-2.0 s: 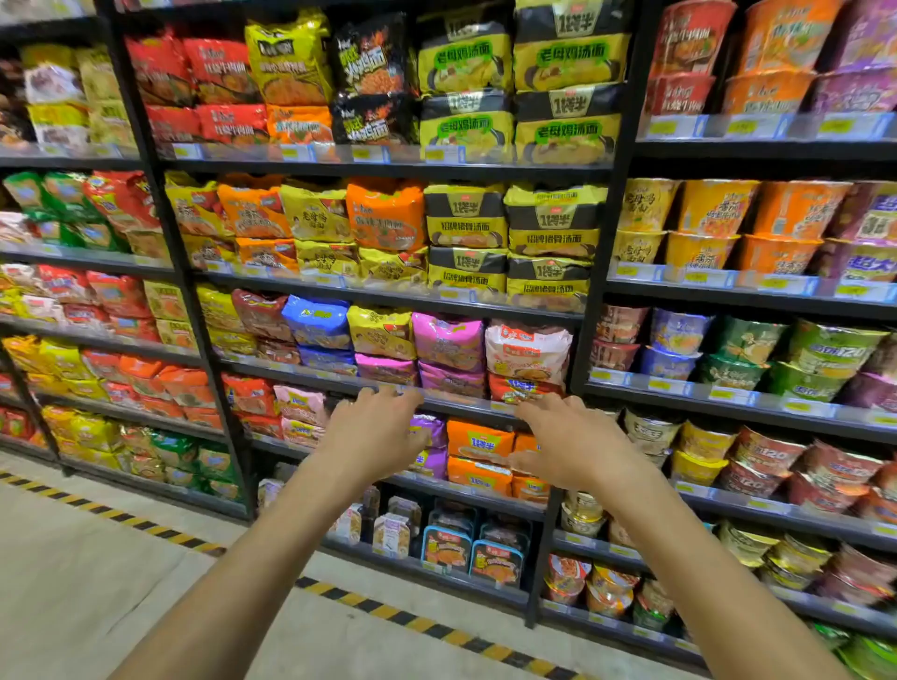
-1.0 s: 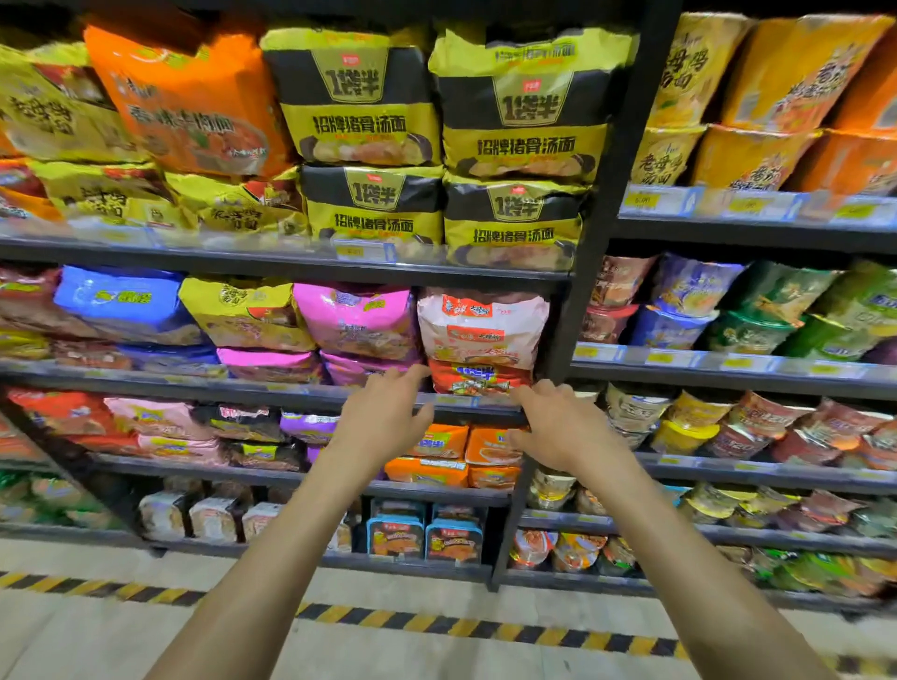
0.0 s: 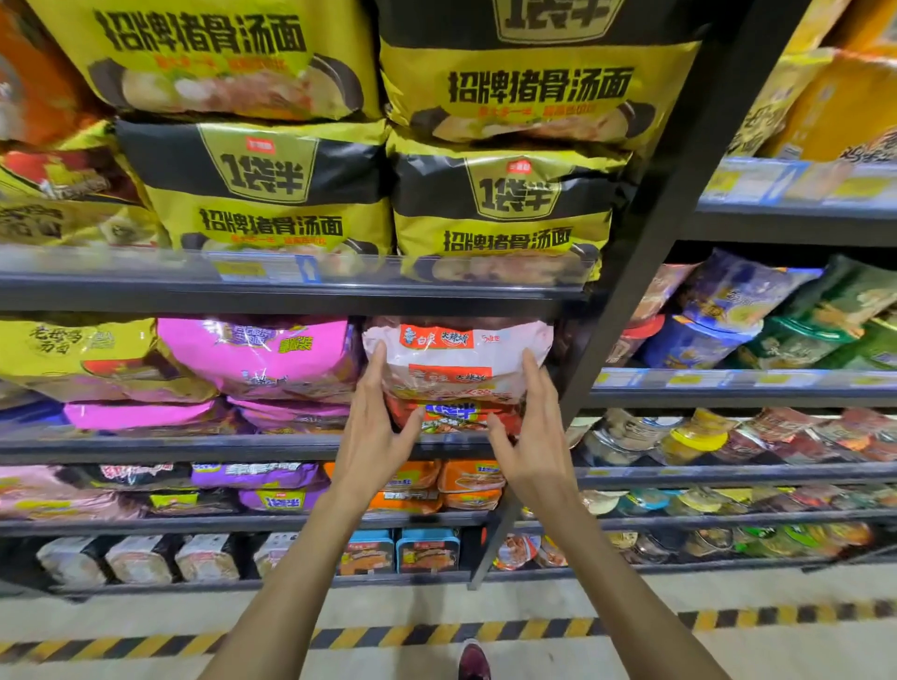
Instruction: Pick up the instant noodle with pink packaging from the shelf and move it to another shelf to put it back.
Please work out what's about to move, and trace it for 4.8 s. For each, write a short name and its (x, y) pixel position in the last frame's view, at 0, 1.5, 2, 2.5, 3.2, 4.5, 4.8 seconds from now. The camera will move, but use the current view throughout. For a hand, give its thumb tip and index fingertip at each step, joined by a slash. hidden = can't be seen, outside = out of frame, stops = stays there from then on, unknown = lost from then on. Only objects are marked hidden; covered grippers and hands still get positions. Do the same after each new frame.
pale pink instant noodle multipack: (457, 359) (450, 378) (454, 435) (359, 663) hidden hidden hidden
left hand: (420, 409)/(378, 342) (425, 419)/(373, 354) (409, 509)/(359, 427) outside unknown
right hand: (494, 412)/(527, 349) (475, 418)/(515, 350) (485, 507)/(531, 429) outside/(475, 649) unknown

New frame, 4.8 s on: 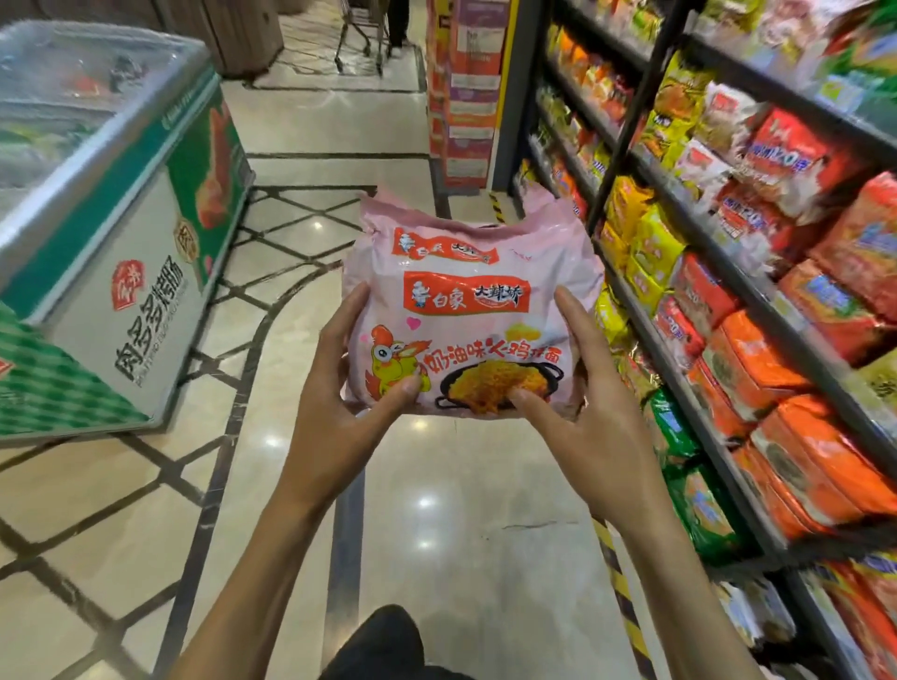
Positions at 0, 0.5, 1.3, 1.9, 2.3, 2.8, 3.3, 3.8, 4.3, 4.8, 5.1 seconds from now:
pale pink instant noodle multipack: (469, 306) (496, 133) (606, 17) outside outside outside outside stops
left hand: (418, 380)/(365, 286) (461, 164)/(438, 108) (566, 38)/outside outside outside outside outside outside outside outside outside
right hand: (515, 389)/(563, 287) (513, 179)/(547, 113) (603, 46)/outside (691, 9)/outside outside outside (820, 0)/outside (833, 9)/outside outside outside outside

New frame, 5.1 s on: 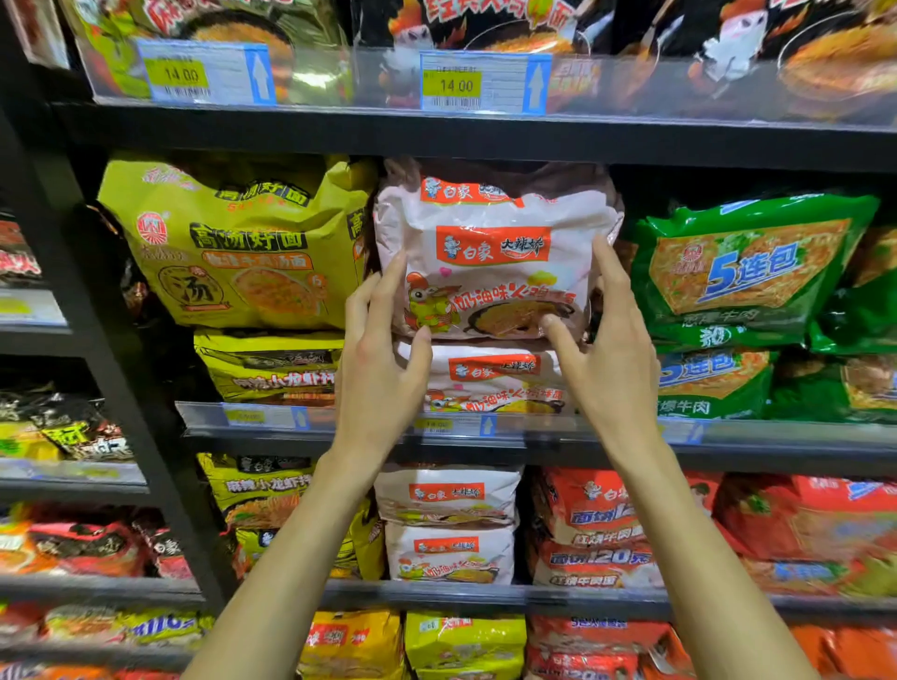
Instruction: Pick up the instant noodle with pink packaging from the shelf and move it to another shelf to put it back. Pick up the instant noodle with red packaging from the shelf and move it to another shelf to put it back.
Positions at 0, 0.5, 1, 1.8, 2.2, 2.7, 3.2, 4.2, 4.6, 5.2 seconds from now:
left hand: (419, 328)/(395, 256) (414, 346)/(398, 280) (440, 477)/(439, 412) outside/(847, 644) unknown
right hand: (550, 316)/(606, 239) (571, 341)/(612, 262) (598, 512)/(610, 422) outside unknown

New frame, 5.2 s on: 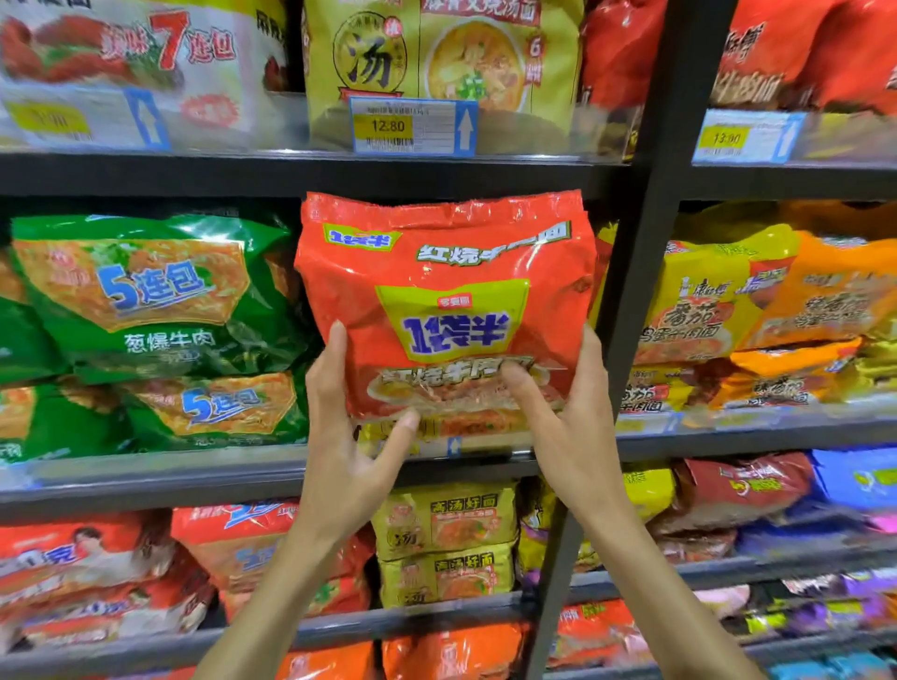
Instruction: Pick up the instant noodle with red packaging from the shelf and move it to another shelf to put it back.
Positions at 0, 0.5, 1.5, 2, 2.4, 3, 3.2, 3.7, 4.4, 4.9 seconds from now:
red instant noodle multipack: (447, 304) (455, 308) outside hidden hidden hidden hidden outside outside outside
left hand: (413, 411)/(340, 322) (416, 403)/(342, 306) outside unknown
right hand: (510, 367)/(562, 308) (493, 390)/(554, 320) outside unknown

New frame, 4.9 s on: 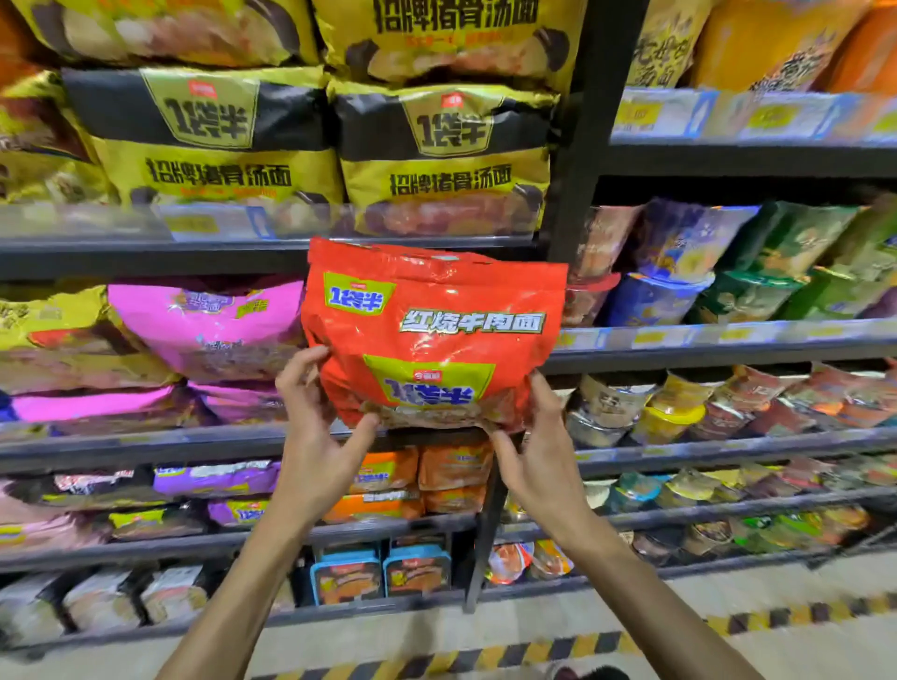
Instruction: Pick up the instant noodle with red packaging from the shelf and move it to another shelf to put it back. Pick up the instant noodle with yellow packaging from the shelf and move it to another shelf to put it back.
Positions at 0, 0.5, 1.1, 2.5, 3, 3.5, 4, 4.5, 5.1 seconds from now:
red instant noodle multipack: (432, 339) (420, 334) (428, 320) (430, 334) (421, 324) stops
left hand: (370, 410)/(328, 349) (375, 403)/(342, 371) (376, 370)/(342, 324) (356, 396)/(332, 330) (352, 417)/(333, 342) (317, 482)/(311, 428) outside/(109, 630) unknown
right hand: (497, 428)/(527, 360) (484, 409)/(508, 349) (484, 378)/(503, 325) (452, 381)/(490, 311) (456, 400)/(486, 331) (484, 495)/(482, 428) outside/(382, 568) unknown

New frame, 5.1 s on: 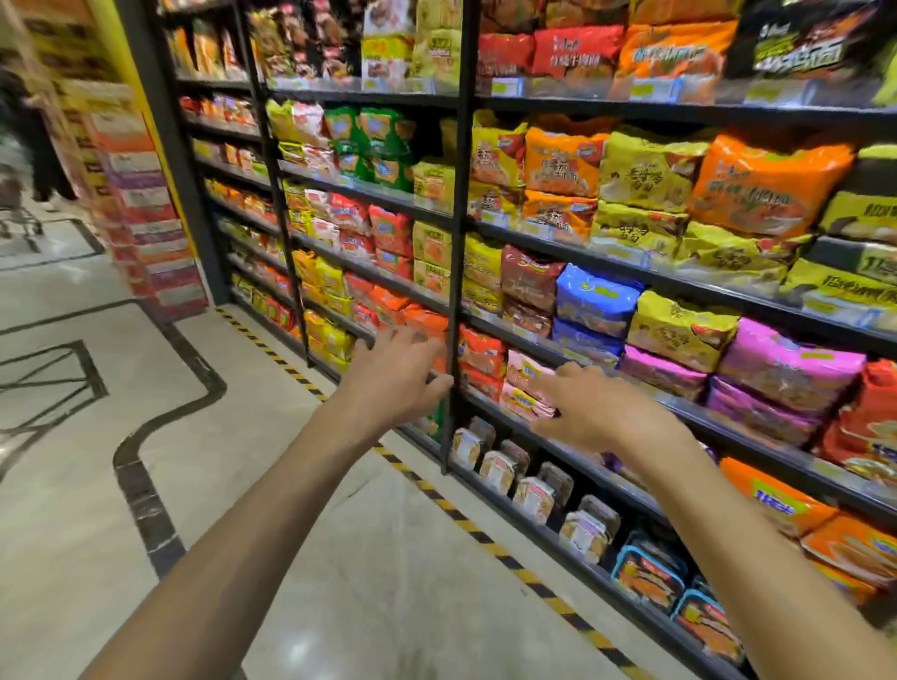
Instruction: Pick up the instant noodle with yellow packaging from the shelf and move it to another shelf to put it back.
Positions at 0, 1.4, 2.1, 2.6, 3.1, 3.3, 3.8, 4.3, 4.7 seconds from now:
left hand: (452, 375)/(441, 349) (200, 215)/(196, 209) (185, 201)/(181, 196) (190, 191)/(189, 187) (223, 170)/(227, 165) (235, 167)/(239, 163) (261, 137)/(262, 124) (273, 131)/(262, 108) (275, 136)/(265, 110)
right hand: (532, 419)/(530, 386) (266, 226)/(271, 209) (218, 205)/(220, 193) (215, 193)/(218, 184) (239, 173)/(248, 166) (252, 170)/(261, 163) (269, 142)/(276, 126) (272, 130)/(275, 108) (275, 133)/(277, 109)

